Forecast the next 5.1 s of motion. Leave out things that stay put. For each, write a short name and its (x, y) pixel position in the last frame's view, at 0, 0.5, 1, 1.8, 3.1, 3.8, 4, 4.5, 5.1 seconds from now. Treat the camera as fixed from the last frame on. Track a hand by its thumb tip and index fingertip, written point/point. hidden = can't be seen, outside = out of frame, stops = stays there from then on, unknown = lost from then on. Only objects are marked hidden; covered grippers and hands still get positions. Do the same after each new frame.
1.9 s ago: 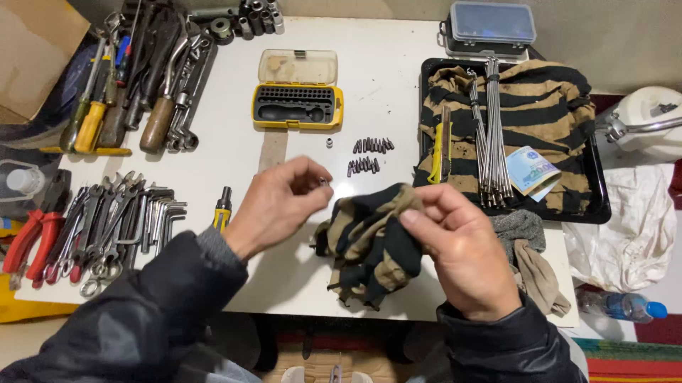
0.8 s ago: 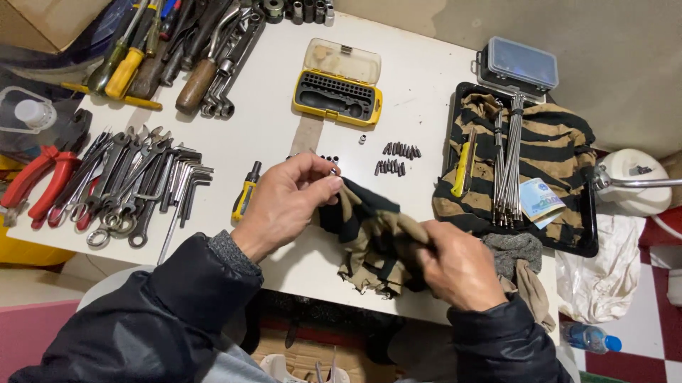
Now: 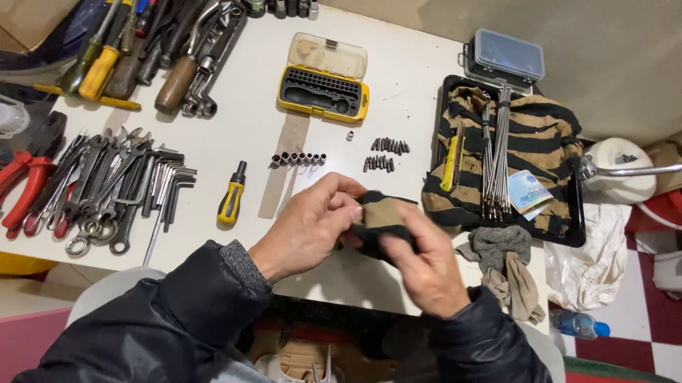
black and tan striped rag: (386, 223) (381, 235) (378, 233) (379, 236) (381, 234) (373, 232) (378, 244) (371, 228) (374, 230)
left hand: (359, 210)/(365, 198) (370, 217)/(368, 224) (366, 223)/(366, 228) (375, 229)/(376, 232) (371, 228)/(368, 233) (364, 223)/(359, 239) (370, 230)/(363, 230) (368, 221)/(358, 244) (359, 211)/(351, 232)
right hand: (385, 235)/(372, 211) (394, 236)/(387, 209) (376, 241)/(383, 222) (386, 242)/(387, 226) (393, 239)/(396, 227) (378, 238)/(380, 228) (395, 232)/(394, 228) (377, 242)/(378, 234) (386, 234)/(384, 214)

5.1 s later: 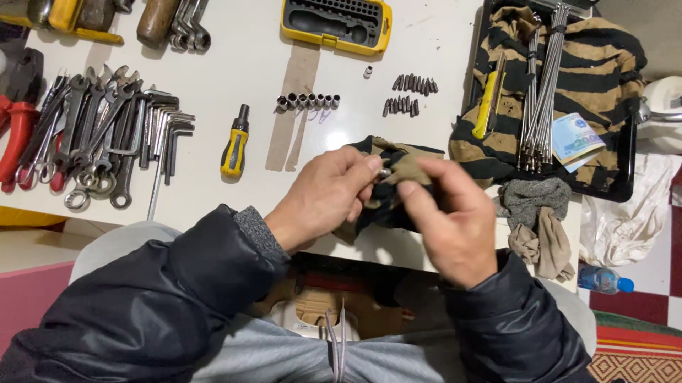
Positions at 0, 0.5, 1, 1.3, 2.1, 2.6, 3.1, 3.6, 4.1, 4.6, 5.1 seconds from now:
black and tan striped rag: (394, 181) (399, 204) (391, 182) (394, 192) (392, 182) (393, 183) (396, 182) (399, 186) (387, 189) stops
small metal socket bit: (385, 171) (388, 173) (390, 174) (392, 175) (394, 176) (395, 176) (394, 180) (398, 184) (391, 188) (385, 192) (388, 175)
left hand: (378, 159)/(367, 184) (389, 179)/(384, 181) (384, 166)/(380, 198) (380, 163)/(377, 183) (383, 161)/(380, 191) (385, 170)/(387, 193) (390, 173)/(391, 197) (390, 173)/(390, 197) (384, 172)/(377, 199) (384, 176)/(382, 204) (375, 164)/(372, 190)
right hand: (409, 186)/(407, 163) (411, 187)/(405, 174) (394, 196)/(395, 184) (416, 177)/(417, 162) (409, 180)/(404, 166) (418, 180)/(423, 167) (419, 176)/(426, 162) (420, 173)/(429, 159) (399, 189)/(396, 176) (390, 206)/(392, 192) (412, 174)/(414, 162)

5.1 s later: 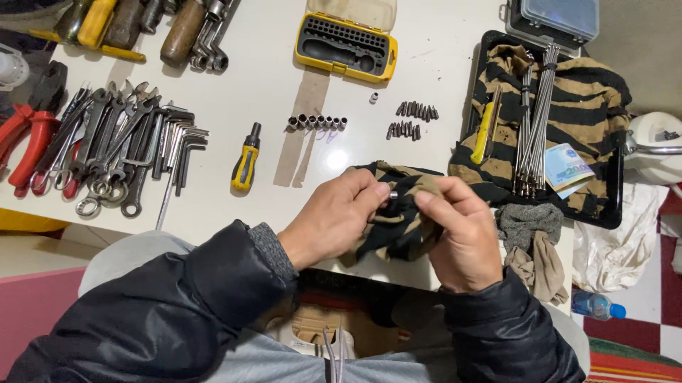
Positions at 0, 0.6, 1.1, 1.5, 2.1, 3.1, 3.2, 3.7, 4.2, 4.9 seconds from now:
left hand: (381, 184)/(377, 208) (394, 198)/(385, 214) (387, 194)/(378, 220) (384, 192)/(383, 206) (391, 189)/(384, 216) (393, 201)/(389, 214) (391, 200)/(384, 219) (386, 205)/(378, 230) (383, 180)/(384, 205) (387, 188)/(386, 213)
right hand: (415, 194)/(417, 184) (412, 203)/(412, 195) (399, 213)/(400, 203) (399, 210)/(395, 193) (404, 216)/(404, 210) (406, 223)/(405, 203) (400, 229)/(400, 212) (402, 233)/(396, 220) (416, 207)/(422, 187) (404, 209)/(406, 194)

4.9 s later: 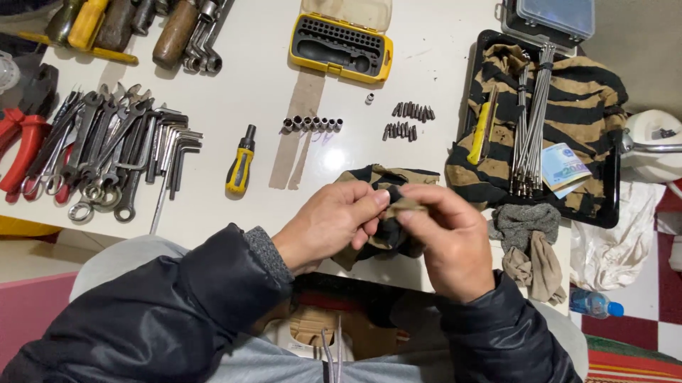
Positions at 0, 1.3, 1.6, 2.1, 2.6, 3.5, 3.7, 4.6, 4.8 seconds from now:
left hand: (383, 191)/(383, 216) (387, 201)/(384, 217) (390, 197)/(386, 213) (390, 202)/(389, 221) (390, 200)/(393, 218) (389, 201)/(390, 223) (397, 208)/(397, 230) (388, 198)/(390, 220) (398, 208)/(400, 228)
right hand: (400, 212)/(403, 196) (399, 209)/(398, 198) (404, 207)/(406, 192) (397, 207)/(399, 194) (408, 202)/(409, 186) (400, 202)/(402, 195) (415, 196)/(417, 191) (403, 206)/(399, 188) (418, 197)/(416, 183)

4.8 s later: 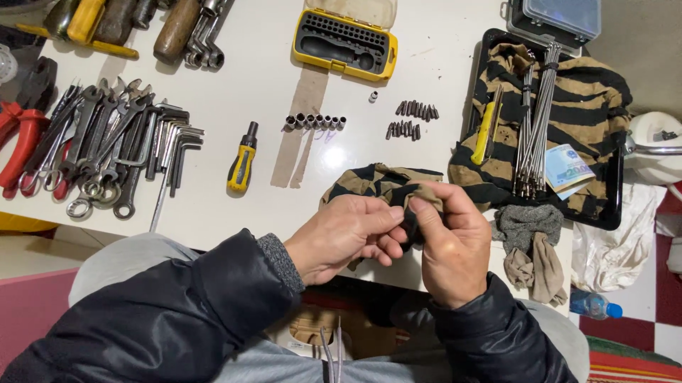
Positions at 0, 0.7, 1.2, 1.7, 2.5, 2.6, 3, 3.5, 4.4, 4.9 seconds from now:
black and tan striped rag: (394, 198) (402, 203) (395, 203) (397, 207) (407, 214) (403, 214) (405, 214) (397, 211) (399, 217) (408, 214)
left hand: (404, 209)/(404, 229) (394, 205)/(402, 222) (394, 200)/(389, 234) (392, 207)/(386, 235) (393, 206)/(394, 203) (391, 203)/(391, 197) (395, 204)/(400, 194) (388, 212)/(393, 231) (395, 210)/(395, 219) (390, 197)/(397, 209)
right hand: (423, 198)/(421, 185) (426, 194)/(413, 201) (412, 200)/(403, 210) (408, 204)/(399, 211) (427, 201)/(414, 189) (420, 202)/(410, 189) (413, 207)/(418, 184) (408, 217)/(399, 209) (410, 214)/(406, 205) (437, 193)/(435, 179)

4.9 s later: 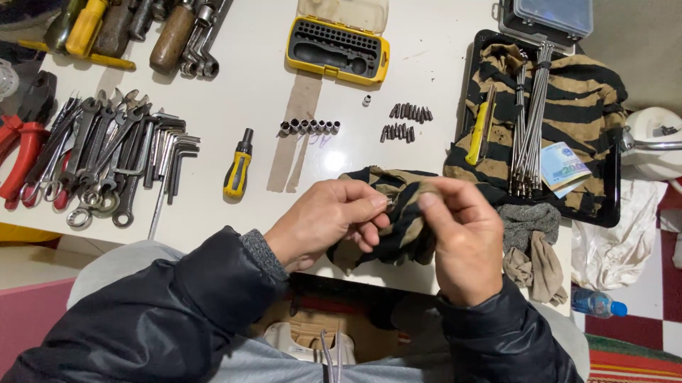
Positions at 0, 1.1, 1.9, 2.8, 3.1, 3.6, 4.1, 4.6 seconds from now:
black and tan striped rag: (401, 215) (388, 207) (384, 209) (391, 215) (399, 208) (388, 201) (402, 216) (389, 208)
left hand: (382, 199)/(390, 211) (384, 207)/(376, 224) (380, 209)/(380, 227) (386, 206)/(383, 215) (389, 204)/(382, 205) (374, 194)/(390, 199) (388, 206)/(379, 218) (383, 209)/(375, 210)
right hand: (428, 193)/(426, 180) (392, 220)/(394, 210) (392, 222)/(393, 214) (405, 209)/(408, 194) (435, 197)/(445, 186) (395, 219)/(395, 204) (421, 201)/(429, 182) (396, 218)/(395, 192)

